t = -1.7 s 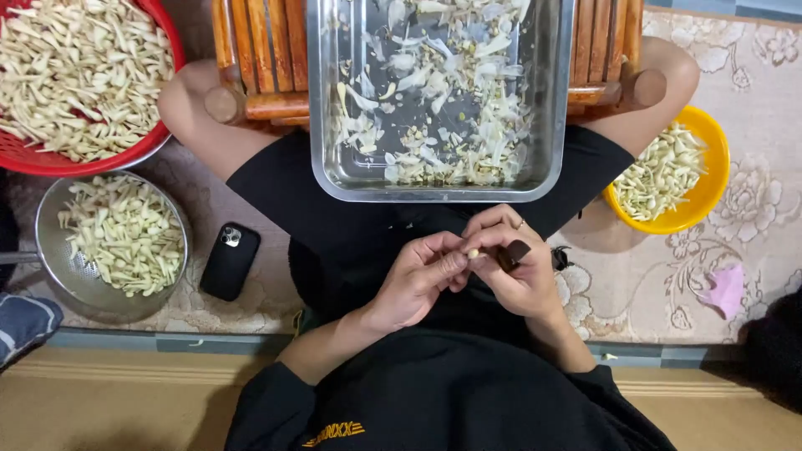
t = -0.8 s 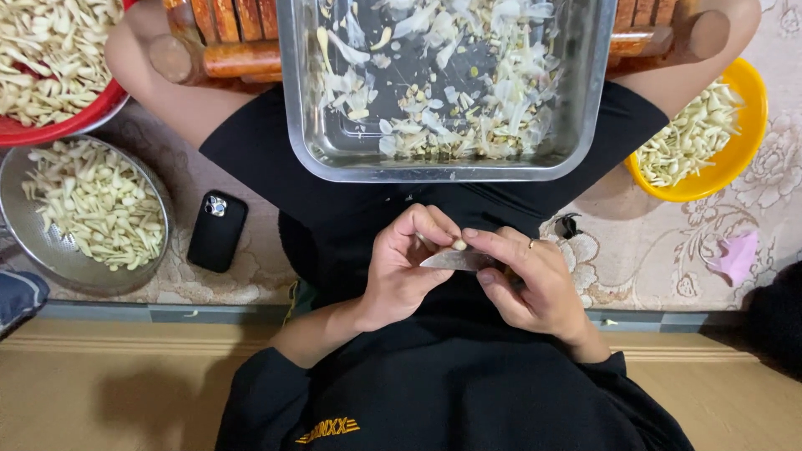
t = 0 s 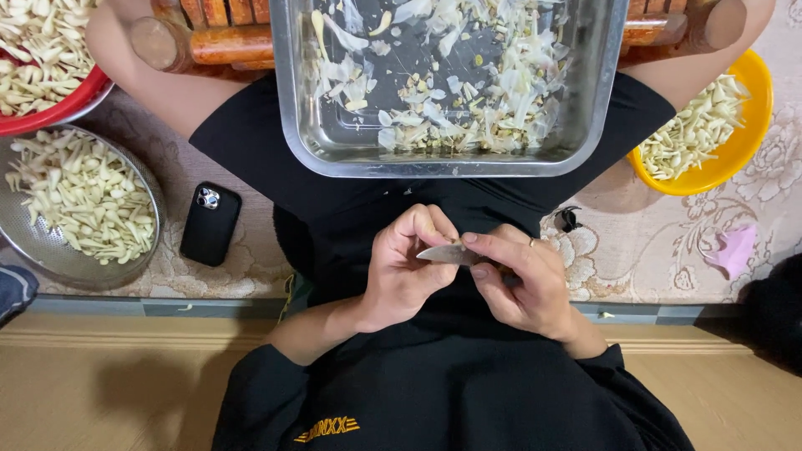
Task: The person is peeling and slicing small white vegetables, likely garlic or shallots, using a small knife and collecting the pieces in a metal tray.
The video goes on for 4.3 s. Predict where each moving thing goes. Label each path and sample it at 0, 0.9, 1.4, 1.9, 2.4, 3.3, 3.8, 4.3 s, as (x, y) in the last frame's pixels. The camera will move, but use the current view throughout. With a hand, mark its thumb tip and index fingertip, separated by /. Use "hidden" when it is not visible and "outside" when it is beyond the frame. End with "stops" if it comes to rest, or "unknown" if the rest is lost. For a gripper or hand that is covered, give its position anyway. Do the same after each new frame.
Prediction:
small yellow-handled knife: (461, 256) (460, 271) (487, 235) (467, 265) (463, 261) (477, 256) (633, 238) (629, 219)
small white shallot bulb: (455, 243) (447, 244) (449, 243) (453, 248) (452, 246) (440, 251) hidden hidden
left hand: (463, 261)/(442, 255) (455, 255)/(436, 250) (453, 252)/(434, 247) (452, 257)/(440, 248) (453, 258)/(441, 244) (392, 214)/(464, 185) (357, 295)/(392, 267) (52, 11)/outside
right hand: (477, 262)/(463, 236) (486, 281)/(462, 238) (503, 255)/(479, 223) (484, 276)/(460, 239) (482, 270)/(461, 239) (449, 262)/(455, 234) (633, 213)/(625, 227) (662, 146)/(659, 136)

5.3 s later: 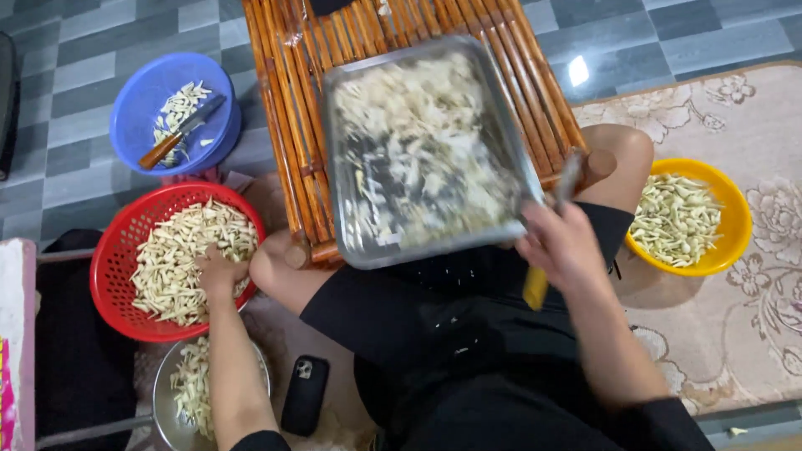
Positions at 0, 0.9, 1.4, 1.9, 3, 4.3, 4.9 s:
small yellow-handled knife: (551, 232) (539, 275) (472, 318) (429, 279) (375, 317) (445, 303) (453, 301)
handful of white shallot bulbs: hidden hidden hidden hidden (172, 241) (395, 198) (394, 179)
left hand: (251, 261)/(212, 249) (251, 252)/(218, 231) (244, 247)/(218, 239) (248, 254)/(229, 242) (172, 231)/(153, 217) (387, 171)/(413, 155) (400, 152)/(405, 151)
right hand: (528, 209)/(537, 217) (543, 249)/(525, 270) (470, 339)/(485, 355) (417, 298)/(419, 310) (365, 335)/(372, 346) (431, 318)/(436, 329) (438, 314)/(443, 327)

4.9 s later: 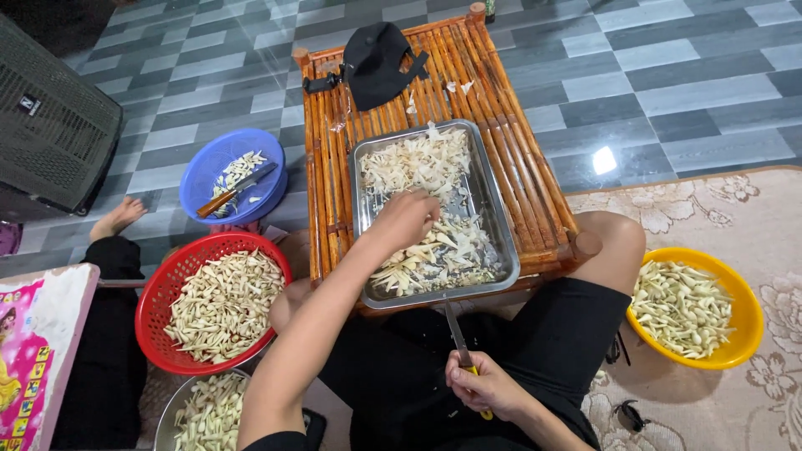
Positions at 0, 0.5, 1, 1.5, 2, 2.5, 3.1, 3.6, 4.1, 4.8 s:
small yellow-handled knife: (465, 357) (505, 345) (486, 355) (479, 352) (473, 344) (469, 335) (479, 287) (468, 269) (464, 261) (467, 252)
small white shallot bulb: hidden (453, 310) (458, 344) (455, 344) (456, 341) (456, 334) (458, 276) (456, 271) stops
left hand: (426, 220)/(430, 220) (457, 317)/(457, 307) (475, 348)/(473, 339) (466, 338)/(464, 340) (467, 334)/(466, 341) (469, 330)/(468, 335) (474, 280)/(468, 274) (468, 273)/(463, 267) stops
right hand: (450, 369)/(455, 382) (512, 346)/(486, 330) (493, 378)/(482, 333) (489, 366)/(474, 333) (486, 359)/(477, 332) (480, 350)/(473, 326) (492, 313)/(485, 273) (481, 298)/(478, 266) (477, 290)/(475, 262) (475, 276)/(478, 257)

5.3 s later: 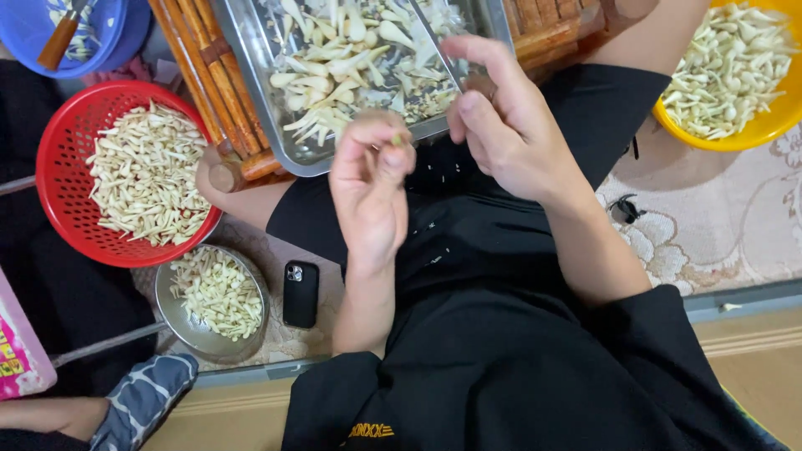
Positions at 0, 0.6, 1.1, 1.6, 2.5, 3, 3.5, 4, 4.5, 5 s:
small yellow-handled knife: (445, 60) (441, 207) (441, 211) (446, 213) (443, 230) (446, 214) (458, 220) (460, 208) (464, 207) (469, 206)
small white shallot bulb: (395, 140) (432, 199) (432, 206) (428, 204) (428, 206) (429, 203) (438, 208) (441, 203) (439, 202) (425, 200)
left hand: (403, 148)/(395, 136) (437, 199)/(429, 195) (442, 207)/(433, 200) (440, 207)/(433, 205) (433, 216)/(434, 207) (432, 206)/(442, 201) (423, 198)/(441, 200) (452, 216)/(449, 200) (438, 209)/(447, 201) (422, 202)/(426, 197)
right hand: (466, 101)/(448, 43) (462, 229)/(431, 186) (462, 232)/(431, 188) (471, 235)/(440, 193) (464, 249)/(437, 203) (472, 234)/(438, 198) (482, 236)/(446, 199) (486, 234)/(455, 187) stops

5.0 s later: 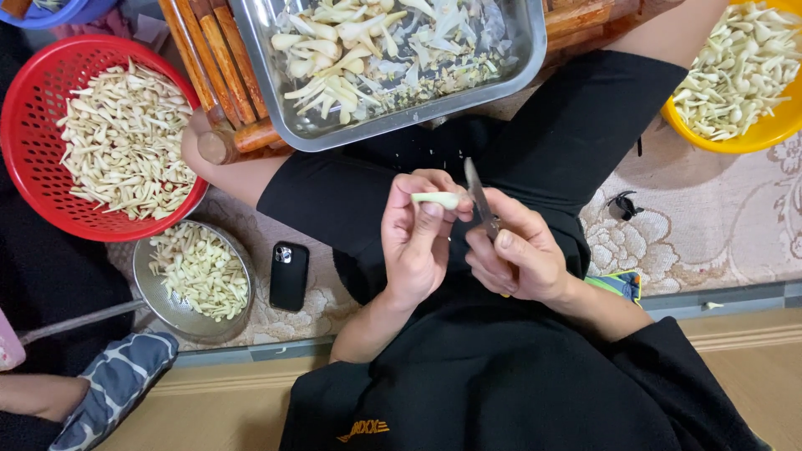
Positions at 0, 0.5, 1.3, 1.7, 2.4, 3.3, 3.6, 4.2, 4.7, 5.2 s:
small yellow-handled knife: (484, 208) (507, 191) (487, 90) (514, 146) (453, 232) (452, 222) (458, 218) (456, 217) (472, 212) (431, 192)
small white shallot bulb: (437, 199) (428, 198) (434, 192) (456, 196) (432, 210) (428, 209) (436, 211) (429, 206) (435, 196) (422, 184)
left hand: (434, 201)/(437, 196) (422, 200)/(420, 189) (438, 213)/(427, 182) (452, 208)/(441, 180) (439, 224)/(432, 202) (436, 221)/(429, 200) (428, 216)/(435, 192) (445, 220)/(435, 181) (439, 204)/(438, 164) (427, 195)/(420, 174)
right hand: (502, 236)/(472, 183) (520, 221)/(506, 156) (491, 145)/(481, 64) (465, 193)/(469, 182) (474, 241)/(446, 201) (485, 236)/(449, 208) (490, 235)/(452, 202) (489, 237)/(457, 196) (497, 233)/(467, 189) (474, 204)/(430, 168)

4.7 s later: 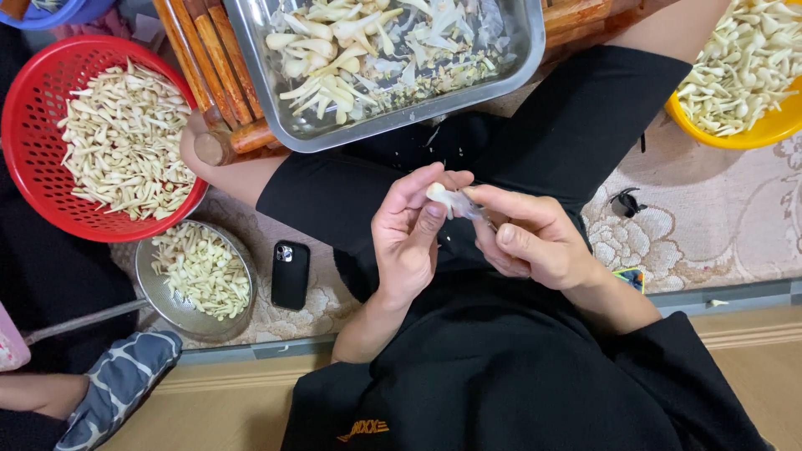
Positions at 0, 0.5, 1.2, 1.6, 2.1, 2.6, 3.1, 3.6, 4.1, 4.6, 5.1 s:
small yellow-handled knife: (476, 210) (435, 190) (469, 90) (460, 207) (476, 211) (442, 197) (446, 104) (460, 145) (440, 187) (444, 179) (450, 183)
small white shallot bulb: (440, 194) (427, 182) (427, 180) (443, 184) (445, 191) (416, 188) (435, 221) (433, 167) (436, 165) (439, 164) (445, 169)
left hand: (443, 202)/(442, 162) (432, 193)/(424, 172) (425, 186)/(427, 163) (434, 197)/(436, 172) (446, 197)/(449, 173) (413, 199)/(422, 184) (433, 221)/(437, 218) (418, 191)/(426, 156) (424, 189)/(430, 157) (428, 189)/(431, 158) (438, 195)/(435, 160)
right hand: (501, 232)/(471, 188) (478, 202)/(435, 166) (507, 149)/(469, 74) (488, 232)/(454, 168) (497, 230)/(467, 195) (476, 203)/(433, 180) (479, 141)/(441, 90) (488, 167)/(474, 115) (476, 177)/(465, 186) (484, 175)/(478, 188) (488, 169)/(482, 183)

